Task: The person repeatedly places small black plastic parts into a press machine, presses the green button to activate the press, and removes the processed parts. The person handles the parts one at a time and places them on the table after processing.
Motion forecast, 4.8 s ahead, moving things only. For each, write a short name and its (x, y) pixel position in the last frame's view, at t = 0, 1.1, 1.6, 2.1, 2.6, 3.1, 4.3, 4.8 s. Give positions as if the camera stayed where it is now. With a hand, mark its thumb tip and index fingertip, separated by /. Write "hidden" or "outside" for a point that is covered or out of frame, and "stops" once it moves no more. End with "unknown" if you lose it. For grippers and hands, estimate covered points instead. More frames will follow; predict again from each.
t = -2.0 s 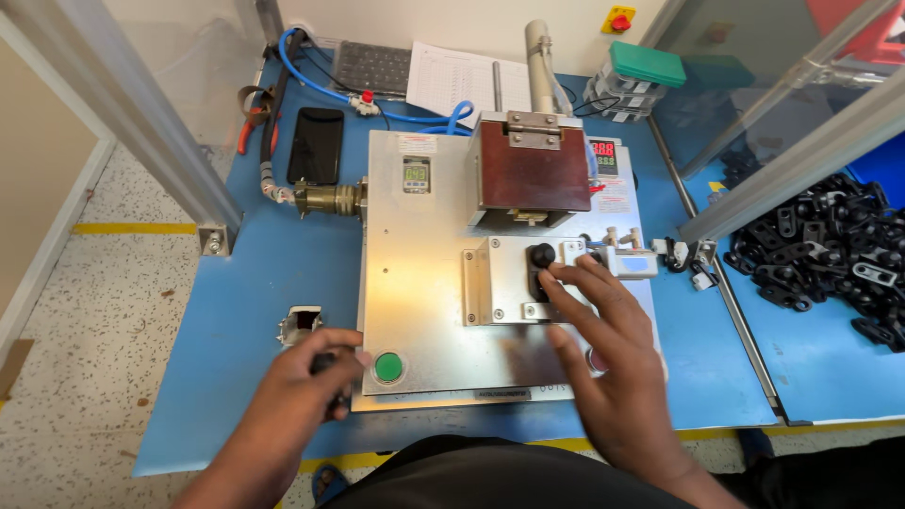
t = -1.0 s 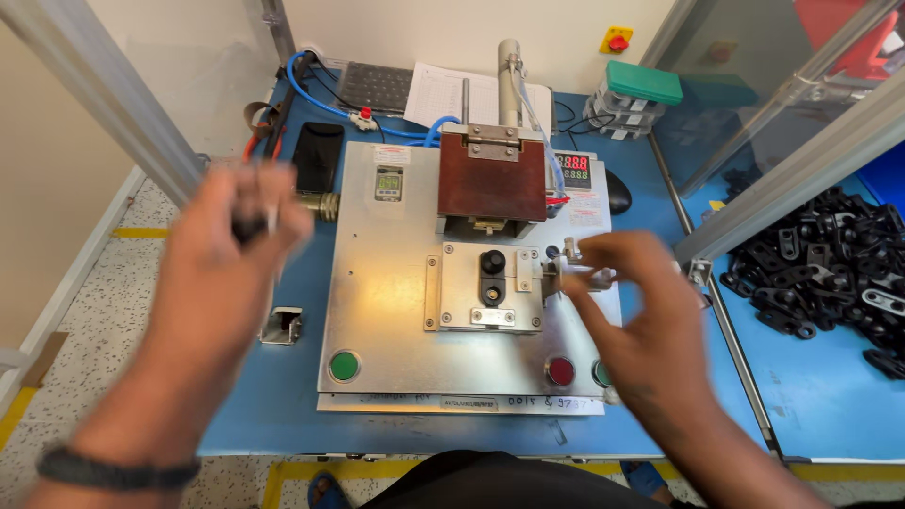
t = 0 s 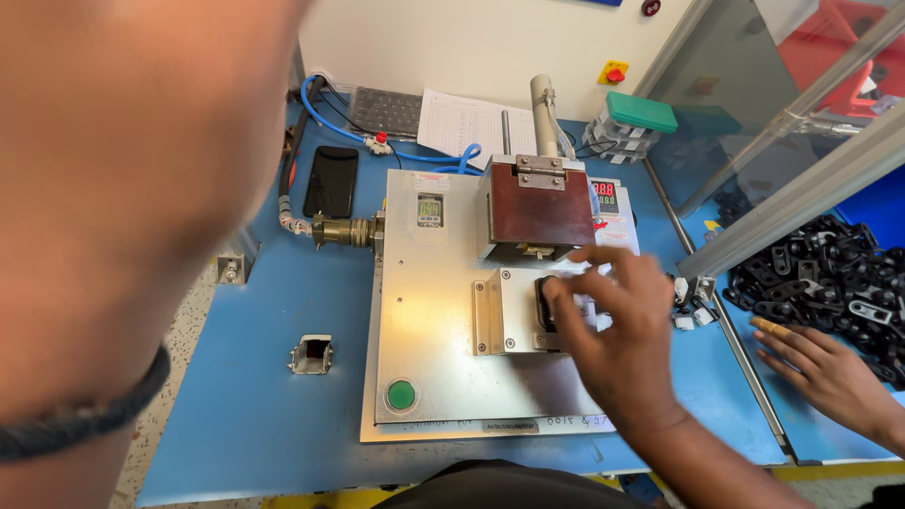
handful of black plastic parts: hidden (344, 392) (346, 391) (334, 392) (313, 372) (500, 291) (345, 385) (337, 383)
black plastic part with white connector: hidden hidden hidden (727, 311) (705, 321) (693, 337) (547, 302) (547, 302)
right hand: (552, 290)/(562, 291) (631, 384)/(638, 393) (629, 382)/(638, 391) (630, 383)/(634, 388) (655, 321)/(661, 328) (687, 336)/(691, 324) (634, 369)/(662, 328) (633, 384)/(631, 382)

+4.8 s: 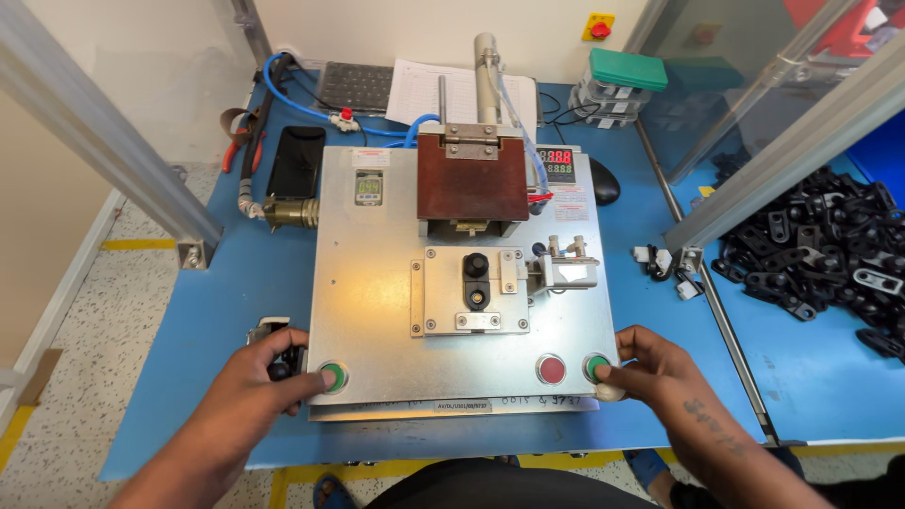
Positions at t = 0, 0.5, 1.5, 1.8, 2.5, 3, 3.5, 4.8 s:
handful of black plastic parts: (284, 365) (263, 374) (297, 370) (302, 366) (284, 366) (259, 362) (409, 277) (288, 359)
black plastic part with white connector: hidden hidden hidden hidden (692, 286) (692, 286) (663, 303) (475, 281)
left hand: (339, 372)/(328, 360) (286, 342)/(290, 340) (326, 351)/(330, 364) (349, 374)/(341, 375) (336, 375)/(321, 370) (314, 368)/(298, 363) (456, 288)/(434, 264) (345, 372)/(325, 363)
right hand: (591, 363)/(595, 361) (480, 290)/(486, 261) (474, 259)/(485, 270) (492, 278)/(492, 270) (592, 362)/(593, 363) (623, 334)/(625, 328) (663, 312)/(670, 297) (587, 337)/(619, 304)

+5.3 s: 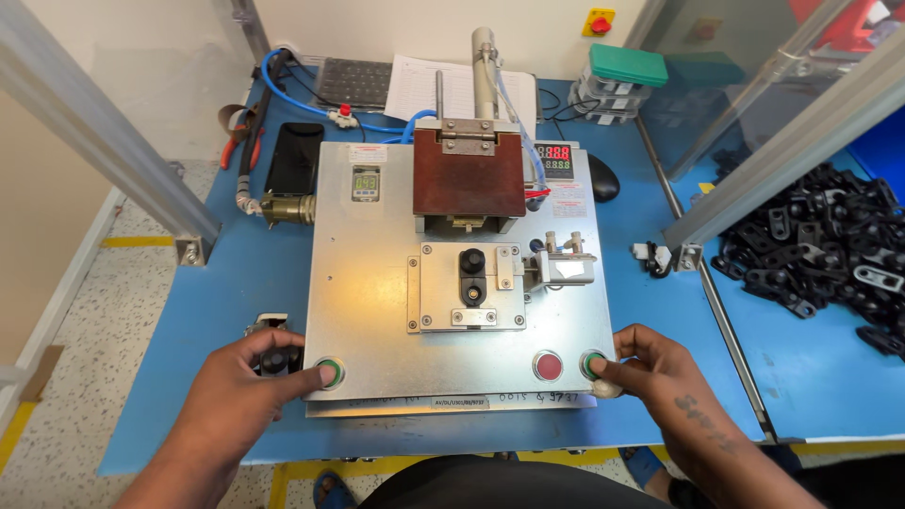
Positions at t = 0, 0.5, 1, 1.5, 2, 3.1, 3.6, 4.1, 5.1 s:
handful of black plastic parts: (276, 361) (258, 379) (269, 361) (289, 356) (287, 356) (341, 292) (455, 237) (273, 358) (271, 352)
black plastic part with white connector: (472, 276) (472, 276) (472, 276) (472, 276) (472, 276) (472, 276) (476, 263) (302, 350) hidden
black plastic part with white connector: hidden hidden hidden hidden hidden (674, 334) (541, 274) (471, 279) (473, 276)
left hand: (333, 367)/(316, 362) (287, 358)/(292, 350) (312, 346)/(313, 352) (342, 363)/(320, 366) (347, 366)/(319, 359) (399, 297)/(369, 283) (463, 250)/(457, 230) (314, 361)/(308, 342) (325, 368)/(290, 354)
right hand: (588, 359)/(598, 359) (473, 276)/(476, 254) (470, 262)/(481, 266) (471, 258)/(481, 257) (595, 356)/(608, 347) (666, 339)/(672, 325) (559, 274)/(555, 245) (469, 274)/(472, 248) (588, 351)/(604, 335)

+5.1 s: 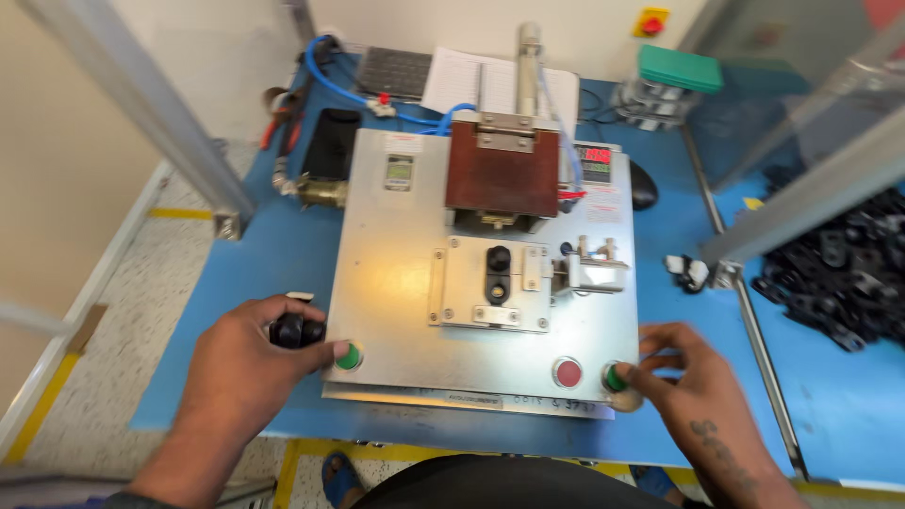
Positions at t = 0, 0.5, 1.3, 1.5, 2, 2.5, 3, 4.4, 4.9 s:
black plastic part with white connector: (498, 274) (498, 274) (498, 274) (498, 274) (498, 274) (498, 274) (498, 274) (498, 269) (341, 228)
black plastic part with white connector: hidden hidden hidden hidden (673, 267) (673, 267) (673, 267) (670, 273) (506, 273)
left hand: (344, 351)/(312, 334) outside unknown
right hand: (610, 362)/(628, 347) (511, 266)/(517, 243) (504, 249)/(503, 256) (521, 261)/(519, 267) (622, 381)/(624, 389) (619, 375)/(629, 382) (624, 379)/(629, 375) (674, 278)/(675, 262) (499, 267)/(508, 249)

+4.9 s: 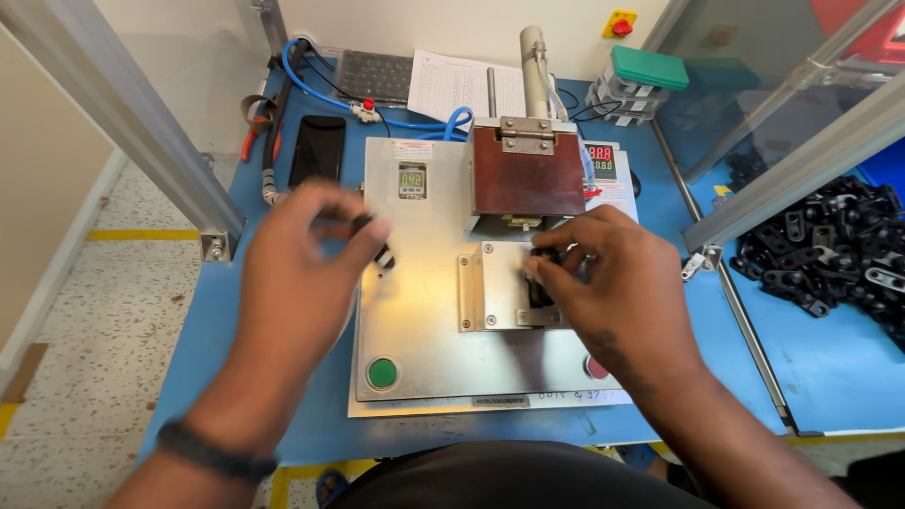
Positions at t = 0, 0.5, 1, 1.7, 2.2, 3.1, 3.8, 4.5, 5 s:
black plastic part with white connector: (375, 242) (344, 370) (330, 370) (347, 377) (348, 370) (344, 374) (328, 372) (392, 305) (505, 240)
black plastic part with white connector: (696, 264) (696, 264) (696, 264) (696, 264) (696, 264) (696, 264) (696, 264) (695, 271) (633, 273)
left hand: (389, 226)/(364, 215) (394, 370)/(389, 370) (383, 366)/(376, 364) (405, 392)/(383, 349) (406, 396)/(384, 361) (401, 393)/(380, 355) (380, 363)/(368, 367) (441, 304)/(415, 271) (539, 244)/(517, 232)
right hand: (532, 269)/(537, 250) (572, 282)/(586, 242) (629, 359)/(634, 363) (531, 273)/(539, 253) (534, 264)/(542, 264) (538, 262)/(542, 263) (629, 360)/(629, 363) (693, 276)/(680, 252) (643, 270)/(634, 254)

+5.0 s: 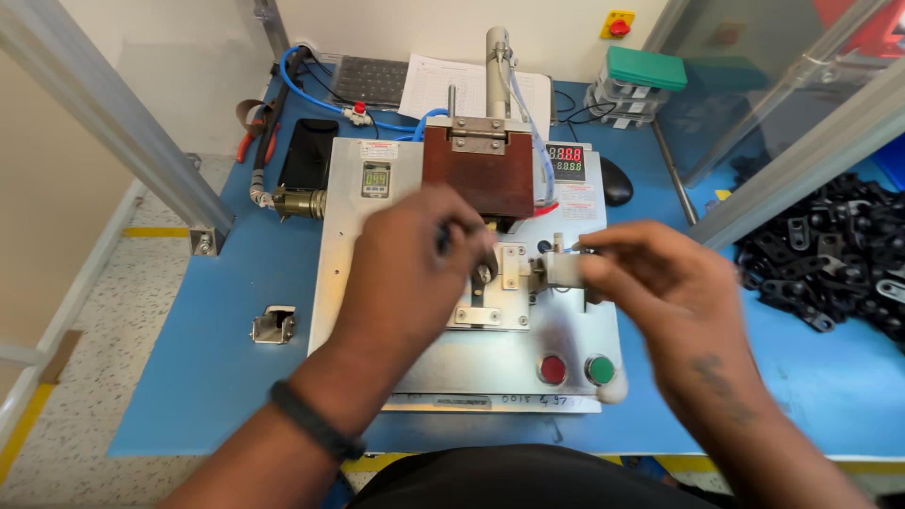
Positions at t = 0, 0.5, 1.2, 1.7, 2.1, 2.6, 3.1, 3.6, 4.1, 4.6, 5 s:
black plastic part with white connector: (444, 238) (242, 340) (284, 361) (275, 289) (273, 138) (181, 70) (259, 337) (291, 354) (284, 357) (284, 355) (389, 284)
black plastic part with white connector: (484, 264) (285, 343) (299, 354) (298, 276) (327, 114) (232, 45) (279, 327) (303, 353) (298, 355) (298, 354) (402, 274)
black plastic part with white connector: (574, 274) (474, 281) stops
left hand: (482, 243)/(461, 231) (287, 322)/(287, 323) (347, 363)/(336, 360) (333, 279)/(331, 255) (387, 150)/(303, 69) (293, 84)/outside (316, 318)/(317, 322) (348, 363)/(331, 358) (345, 365)/(324, 362) (345, 364)/(324, 363) (427, 294)/(410, 266)
right hand: (592, 272)/(588, 256) (465, 262)/(484, 257) (603, 369)/(608, 366) (538, 291)/(555, 257) (474, 270)/(479, 264) (479, 261)/(492, 267) (560, 299)/(573, 288) (598, 362)/(609, 375) (590, 362)/(602, 371) (591, 362)/(605, 366) (559, 386)/(561, 364)

